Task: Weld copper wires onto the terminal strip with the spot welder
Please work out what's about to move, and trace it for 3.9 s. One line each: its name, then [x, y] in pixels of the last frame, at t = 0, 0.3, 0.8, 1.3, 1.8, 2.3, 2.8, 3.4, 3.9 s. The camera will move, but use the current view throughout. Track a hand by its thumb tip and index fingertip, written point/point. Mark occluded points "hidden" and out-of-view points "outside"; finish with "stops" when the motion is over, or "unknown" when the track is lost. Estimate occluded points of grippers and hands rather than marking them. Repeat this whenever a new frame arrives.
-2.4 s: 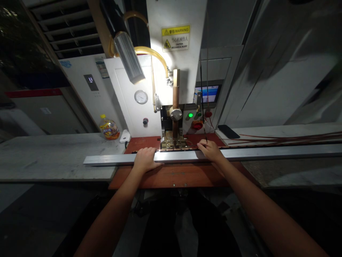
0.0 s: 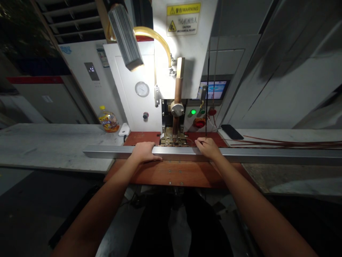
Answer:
thin dark copper wire: [206, 118] [202, 118] [207, 116] [212, 113] [208, 115] stops
left hand: [162, 160]/[154, 150] [162, 159]/[154, 149] [162, 159]/[153, 149] [162, 158]/[154, 148] [162, 159]/[154, 148] [157, 160]/[153, 142] [155, 157]/[148, 147] stops
right hand: [196, 141]/[198, 148] [196, 140]/[198, 147] [195, 139]/[197, 146] [187, 139]/[190, 146] [185, 140]/[186, 146] stops

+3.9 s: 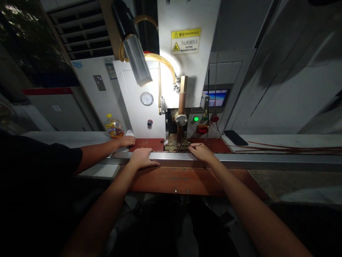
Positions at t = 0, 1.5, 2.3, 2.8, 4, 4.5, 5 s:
long aluminum bar with terminal strip: [221, 159] [223, 161] [223, 163] [224, 163] [229, 163] stops
left hand: [160, 164]/[152, 154] [159, 166]/[151, 155] [158, 168]/[151, 157] [159, 167]/[151, 157] [166, 168]/[158, 157] stops
right hand: [189, 146]/[188, 152] [190, 148]/[190, 154] [192, 151]/[194, 158] [193, 151]/[196, 158] [200, 151]/[202, 157] stops

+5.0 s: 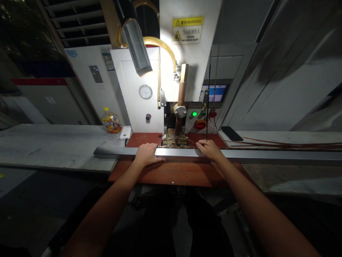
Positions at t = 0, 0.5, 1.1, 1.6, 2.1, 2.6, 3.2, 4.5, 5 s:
thin dark copper wire: [207, 119] [208, 118] [208, 118] [215, 115] [212, 115] [208, 116] stops
left hand: [165, 160]/[156, 150] [165, 159]/[156, 150] [166, 158]/[156, 149] [166, 158]/[156, 149] [166, 158]/[156, 149] [164, 162]/[159, 145] [158, 160]/[153, 144] stops
right hand: [196, 143]/[199, 150] [196, 142]/[197, 149] [195, 141]/[197, 147] [193, 140]/[197, 146] [188, 140]/[190, 147] stops

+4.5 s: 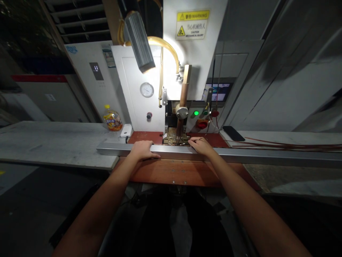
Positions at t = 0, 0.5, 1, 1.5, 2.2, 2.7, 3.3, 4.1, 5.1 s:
long aluminum bar with terminal strip: [228, 154] [228, 154] [228, 155] [228, 155] [229, 156] [229, 156] [232, 156] [235, 157] [235, 155]
thin dark copper wire: [209, 116] [209, 117] [209, 117] [207, 117] [203, 120] [204, 120] [205, 120] [207, 121] [209, 119]
left hand: [160, 158]/[152, 147] [160, 158]/[151, 148] [160, 158]/[151, 148] [160, 159]/[151, 149] [159, 160]/[151, 149] [160, 160]/[152, 149] [163, 159]/[154, 149] [166, 160]/[157, 149] [168, 159]/[159, 149]
right hand: [189, 141]/[189, 146] [189, 141]/[190, 146] [189, 141]/[190, 147] [189, 142]/[191, 148] [191, 144]/[193, 150] [192, 144]/[193, 151] [195, 144]/[198, 151] [199, 144]/[202, 150] [199, 142]/[200, 149]

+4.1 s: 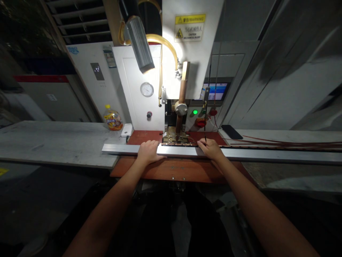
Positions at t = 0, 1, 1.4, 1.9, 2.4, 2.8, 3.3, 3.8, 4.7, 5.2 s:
thin dark copper wire: [205, 119] [208, 117] [207, 117] [207, 117] [211, 115] [213, 113] [208, 114] [205, 115] stops
right hand: [198, 142]/[201, 148] [197, 140]/[198, 146] [197, 140]/[198, 146] [197, 139]/[199, 145] [196, 138]/[198, 144] [189, 138]/[192, 144] [187, 139]/[186, 144] stops

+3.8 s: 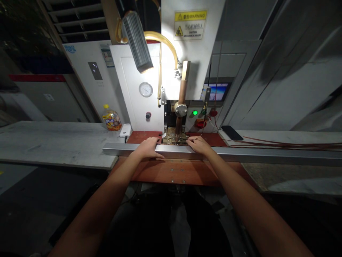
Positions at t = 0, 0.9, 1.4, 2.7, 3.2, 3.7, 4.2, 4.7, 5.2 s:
long aluminum bar with terminal strip: [232, 153] [234, 154] [235, 154] [235, 153] [236, 154] [236, 155] [238, 154] stops
left hand: [164, 159]/[160, 143] [161, 158]/[151, 148] [161, 157]/[151, 148] [161, 157]/[151, 148] [160, 159]/[151, 148] [160, 159]/[151, 149] [162, 158]/[153, 149] [165, 158]/[155, 149] [166, 158]/[157, 148]
right hand: [187, 140]/[186, 145] [187, 140]/[185, 145] [187, 140]/[185, 144] [187, 141]/[186, 145] [188, 142]/[188, 147] [189, 142]/[190, 148] [192, 142]/[195, 149] [194, 142]/[197, 148] [196, 142]/[198, 149]

